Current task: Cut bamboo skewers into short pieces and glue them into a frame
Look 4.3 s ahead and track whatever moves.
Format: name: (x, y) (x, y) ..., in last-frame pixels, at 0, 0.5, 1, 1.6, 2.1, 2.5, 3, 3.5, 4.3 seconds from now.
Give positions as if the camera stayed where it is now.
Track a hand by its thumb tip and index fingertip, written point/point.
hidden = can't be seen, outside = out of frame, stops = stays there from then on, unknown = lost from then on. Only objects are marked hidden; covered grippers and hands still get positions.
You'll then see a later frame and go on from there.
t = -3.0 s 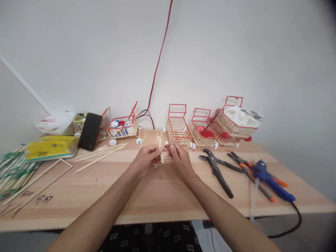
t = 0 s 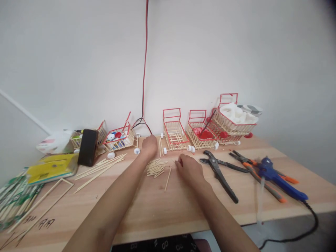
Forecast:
long bamboo stick: hidden (151, 145) (149, 166) (142, 170) (145, 172) (146, 191) (148, 189) stops
long bamboo stick: hidden (151, 141) (155, 166) (155, 169) (153, 171) (151, 167) (149, 162) (148, 157) (152, 161)
left hand: (153, 145)/(153, 142) (147, 147)/(149, 147) (155, 154)/(156, 155) (145, 152)/(152, 153) (151, 158)/(155, 159) (158, 170)/(157, 175) (158, 171)/(155, 180) (149, 159)/(153, 156) (153, 163)/(155, 160)
right hand: (179, 162)/(180, 164) (177, 160)/(180, 163) (161, 163)/(160, 171) (152, 172)/(153, 178) (150, 175)/(150, 178) (172, 155)/(171, 165) (169, 166)/(168, 166) (167, 164)/(168, 166) (162, 165)/(161, 163)

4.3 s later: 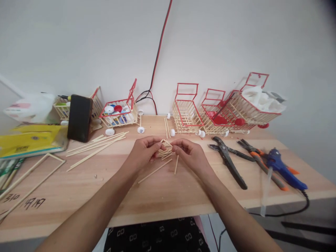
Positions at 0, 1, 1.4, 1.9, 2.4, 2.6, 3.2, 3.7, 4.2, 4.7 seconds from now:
long bamboo stick: (160, 142) hidden hidden (145, 151) (158, 145) (159, 147) (152, 157) stops
short bamboo piece: (168, 143) (166, 154) hidden hidden hidden hidden hidden hidden hidden hidden
short bamboo piece: hidden hidden hidden (170, 143) (166, 145) (166, 151) (167, 154) stops
left hand: (165, 144)/(166, 142) (163, 147)/(163, 150) (156, 144)/(156, 148) (157, 140)/(155, 142) (164, 142)/(163, 144) (165, 145)/(164, 147) (167, 148)/(165, 150) stops
right hand: (173, 148)/(171, 146) (169, 151)/(166, 154) (165, 154)/(165, 155) (173, 147)/(171, 147) (167, 146)/(165, 147) (166, 149)/(165, 152) (165, 150)/(167, 156) stops

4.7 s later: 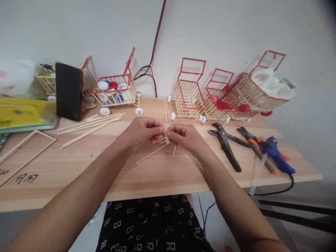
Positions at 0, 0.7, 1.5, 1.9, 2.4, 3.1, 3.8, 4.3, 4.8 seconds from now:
long bamboo stick: (150, 138) (151, 133) (142, 132) (148, 123) (153, 125) (158, 129) (159, 129) (151, 124) (132, 128)
short bamboo piece: (166, 136) (171, 129) (149, 147) stops
short bamboo piece: hidden hidden hidden hidden (166, 131) (167, 133) (166, 134) (187, 116) (199, 118)
left hand: (167, 130)/(164, 132) (167, 129)/(163, 133) (155, 120)/(158, 124) (155, 122)/(157, 127) (160, 125)/(161, 127) (163, 131)/(165, 132) (164, 129)/(163, 133) (160, 121)/(157, 125) (141, 110)/(141, 110)
right hand: (166, 133)/(166, 138) (172, 125)/(171, 131) (163, 136)/(164, 139) (162, 137)/(160, 140) (165, 132)/(166, 136) (165, 133)/(163, 136) (168, 128)/(166, 134) (196, 113)/(187, 128) (225, 110)/(197, 119)

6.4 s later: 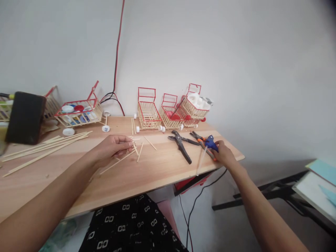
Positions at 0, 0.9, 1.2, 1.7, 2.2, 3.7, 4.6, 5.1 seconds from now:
blue hot glue gun: (212, 144) (183, 136) (179, 138) (183, 135) (161, 137) (149, 138) (163, 144) (163, 144)
short bamboo piece: (135, 148) (182, 183) (180, 179) (159, 164) (137, 148) (136, 145) (133, 144) (133, 144)
left hand: (135, 144)/(133, 147) (185, 174)/(178, 175) (183, 171)/(174, 171) (161, 155)/(157, 159) (135, 141)/(134, 147) (138, 146)/(135, 148) (134, 146)/(130, 144) (134, 144)/(128, 141)
right hand: (211, 148)/(214, 145) (184, 147)/(184, 134) (181, 151)/(180, 138) (177, 141)/(176, 138) (158, 145)/(157, 147) (139, 147)/(142, 149) (164, 152)/(162, 163) (163, 151)/(164, 165)

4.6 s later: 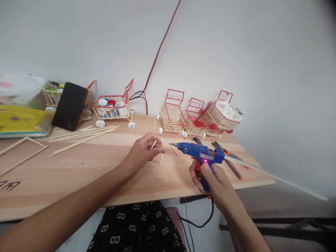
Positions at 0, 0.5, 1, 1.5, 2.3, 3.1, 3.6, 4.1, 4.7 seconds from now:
blue hot glue gun: (201, 154) (200, 153) (199, 153) (199, 154) (200, 156) (232, 153) (233, 155) (236, 159) (236, 159)
long bamboo stick: (152, 146) (151, 146) (151, 146) (150, 146) (150, 148) (150, 152) (147, 155) (147, 153) (148, 162)
short bamboo piece: (164, 146) (164, 146) (164, 146) (164, 146) (164, 147) (165, 144) (165, 143) (165, 140) (169, 140)
right hand: (200, 162)/(193, 173) (198, 161)/(194, 175) (198, 162)/(196, 177) (197, 162)/(198, 178) (197, 165)/(195, 178) (231, 158)/(234, 155) (233, 161)/(236, 157) (194, 148)/(188, 147) (170, 143)/(168, 145)

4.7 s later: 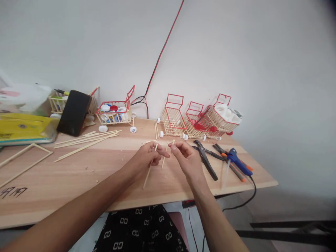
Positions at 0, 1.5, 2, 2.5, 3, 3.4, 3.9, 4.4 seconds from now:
long bamboo stick: (151, 166) (156, 165) (155, 164) (155, 163) (155, 163) (153, 161) (147, 147) (148, 152)
short bamboo piece: (171, 144) (174, 150) (174, 149) (174, 149) (174, 149) (172, 149) (161, 141) (163, 142)
left hand: (164, 157)/(162, 150) (168, 151)/(167, 155) (168, 151)/(165, 155) (169, 151)/(166, 154) (168, 152)/(164, 154) (167, 150)/(161, 153) (159, 143)/(153, 147) (161, 145)/(155, 148)
right hand: (172, 147)/(170, 149) (175, 151)/(174, 151) (175, 150)/(174, 151) (175, 151)/(174, 152) (174, 151)/(173, 152) (171, 150)/(170, 150) (162, 142)/(161, 144) (163, 143)/(162, 145)

